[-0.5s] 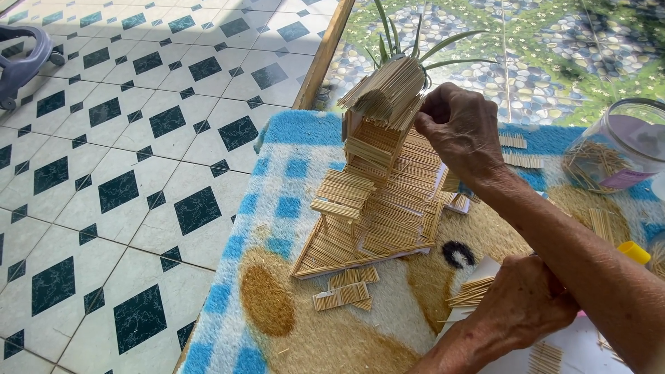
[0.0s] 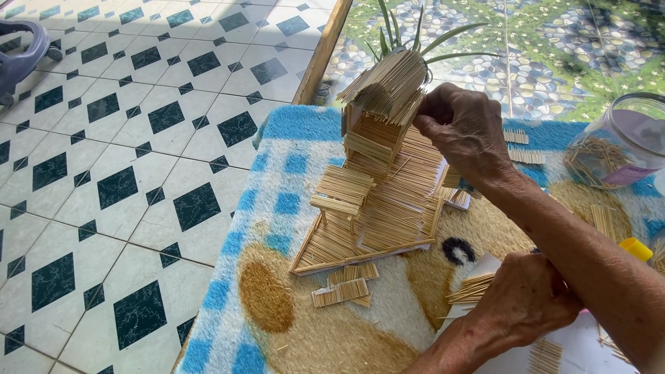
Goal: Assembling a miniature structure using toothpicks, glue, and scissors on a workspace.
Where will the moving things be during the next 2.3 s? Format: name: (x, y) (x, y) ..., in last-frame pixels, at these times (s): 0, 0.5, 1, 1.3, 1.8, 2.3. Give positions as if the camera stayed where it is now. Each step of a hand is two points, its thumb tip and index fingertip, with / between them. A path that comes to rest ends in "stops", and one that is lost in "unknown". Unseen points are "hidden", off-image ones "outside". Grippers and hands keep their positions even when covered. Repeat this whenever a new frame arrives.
left hand: (580, 294)/(550, 301) (584, 295)/(552, 305) (607, 290)/(590, 293) (608, 267)/(602, 261) (604, 261)/(609, 268) (606, 263)/(606, 269)
right hand: (413, 117)/(418, 111) (416, 120)/(416, 113) (467, 118)/(468, 104) (599, 259)/(600, 241) outside/(603, 349) outside/(573, 350)

